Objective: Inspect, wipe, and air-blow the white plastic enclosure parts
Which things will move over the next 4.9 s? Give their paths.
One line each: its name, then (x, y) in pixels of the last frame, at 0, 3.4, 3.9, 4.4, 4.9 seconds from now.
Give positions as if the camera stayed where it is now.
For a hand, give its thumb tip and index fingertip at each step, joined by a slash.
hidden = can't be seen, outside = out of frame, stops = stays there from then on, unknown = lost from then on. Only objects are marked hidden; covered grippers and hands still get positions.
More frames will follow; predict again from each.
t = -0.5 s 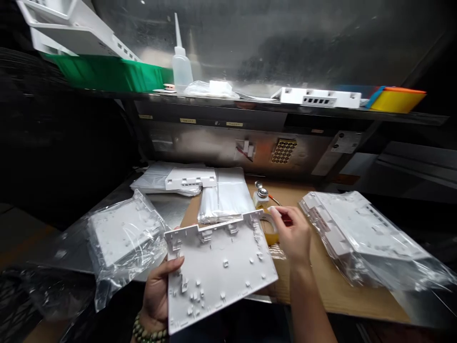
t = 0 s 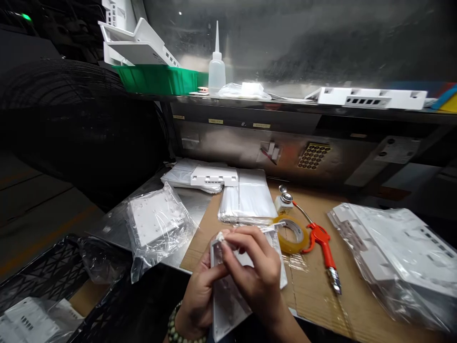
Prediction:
white plastic enclosure panel: (239, 281) hidden hidden hidden (347, 272)
small white wipe: (221, 237) (282, 231) (282, 231) hidden hidden
orange air blow gun: (321, 241) hidden (326, 240) (343, 243) (343, 243)
clear plastic bag: (247, 197) (247, 197) (247, 197) (247, 197) (260, 197)

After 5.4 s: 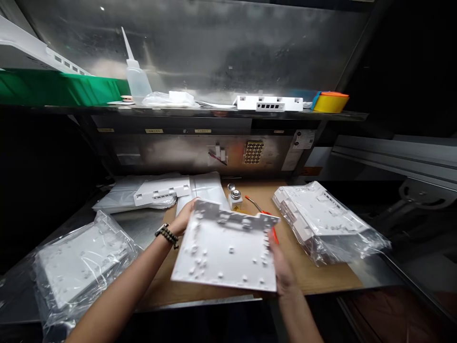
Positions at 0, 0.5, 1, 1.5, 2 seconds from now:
white plastic enclosure panel: (227, 248) (247, 241) (267, 233) (279, 236) (241, 226)
clear plastic bag: (204, 191) (197, 196) (202, 200) stops
left hand: (208, 206)/(207, 207) (201, 199)/(199, 196) (210, 219)/(208, 211) (209, 202)/(207, 201) (218, 210)/(214, 210)

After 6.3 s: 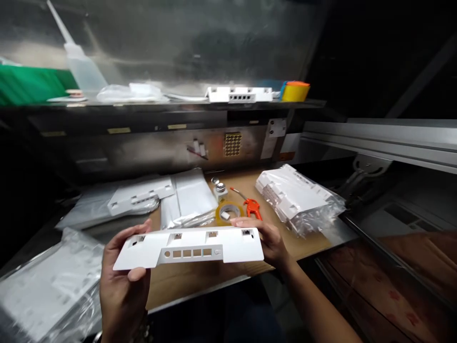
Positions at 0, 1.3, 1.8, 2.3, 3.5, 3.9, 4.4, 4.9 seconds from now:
white plastic enclosure panel: (189, 247) (212, 260) (160, 264) (145, 269) (134, 272) (146, 266) (152, 264) (152, 266)
small white wipe: (226, 215) (226, 215) (224, 215) (225, 188) (153, 285) (153, 291) (152, 289) (119, 336)
left hand: (137, 265)/(135, 228) (117, 306)/(116, 245) (106, 287)/(114, 261) (99, 293)/(104, 267) (100, 306)/(94, 286) (112, 298)/(110, 268) (114, 295)/(115, 265) (127, 289)/(146, 258)
right hand: (248, 236)/(237, 226) (249, 251)/(245, 239) (224, 212)/(225, 214) (224, 188)/(226, 188) (152, 286)/(146, 286) (155, 287)/(149, 287) (155, 285)/(148, 285) (127, 335)/(117, 335)

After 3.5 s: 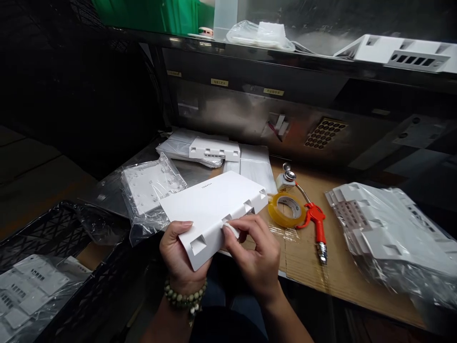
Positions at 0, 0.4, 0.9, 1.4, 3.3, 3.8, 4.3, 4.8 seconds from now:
white plastic enclosure panel: (214, 210) (223, 211) (227, 211) (227, 213) (242, 226) (249, 223) (266, 224) (270, 225)
small white wipe: (231, 231) (230, 236) (230, 233) (203, 252) (307, 222) (339, 220) (324, 220) (347, 230)
left hand: (191, 220)/(186, 202) (199, 220)/(197, 195) (199, 218)/(199, 195) (208, 219)/(221, 203) unknown
right hand: (227, 230)/(226, 228) (230, 232)/(228, 230) (230, 230)/(228, 228) (207, 255)/(203, 251) (311, 221)/(299, 220) (337, 222)/(333, 220) (328, 219)/(320, 223) (353, 231)/(341, 229)

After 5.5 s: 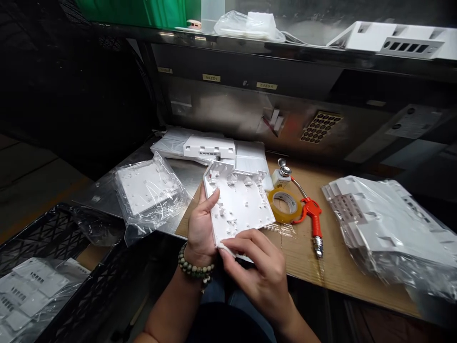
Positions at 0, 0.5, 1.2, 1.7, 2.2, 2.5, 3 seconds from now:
white plastic enclosure panel: (238, 205) (227, 199) (222, 206) (225, 227) (237, 230) (237, 231) (242, 231)
small white wipe: (224, 248) (271, 225) (286, 227) (303, 191) (296, 193) (311, 191) (279, 190)
left hand: (220, 188)/(212, 171) (192, 187)/(208, 180) (181, 189)/(200, 185) (179, 204)/(205, 199) (192, 209)/(224, 200) (191, 207)/(224, 210) (219, 219)/(216, 194)
right hand: (226, 247)/(223, 244) (271, 229)/(270, 225) (287, 227)/(286, 223) (308, 194)/(306, 190) (298, 194)/(296, 192) (310, 191)/(307, 190) (283, 194)/(281, 190)

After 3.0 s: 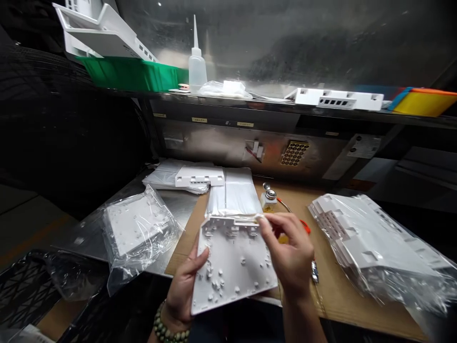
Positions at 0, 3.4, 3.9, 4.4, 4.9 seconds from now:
white plastic enclosure panel: (233, 262) hidden hidden (219, 271) (310, 254)
small white wipe: (260, 218) (269, 228) (269, 228) (269, 228) hidden
orange air blow gun: (305, 230) outside (313, 258) (312, 234) (312, 234)
right hand: (263, 221)/(262, 218) outside (305, 254)/(288, 261) (302, 259)/(279, 249) (362, 273)/(333, 260)

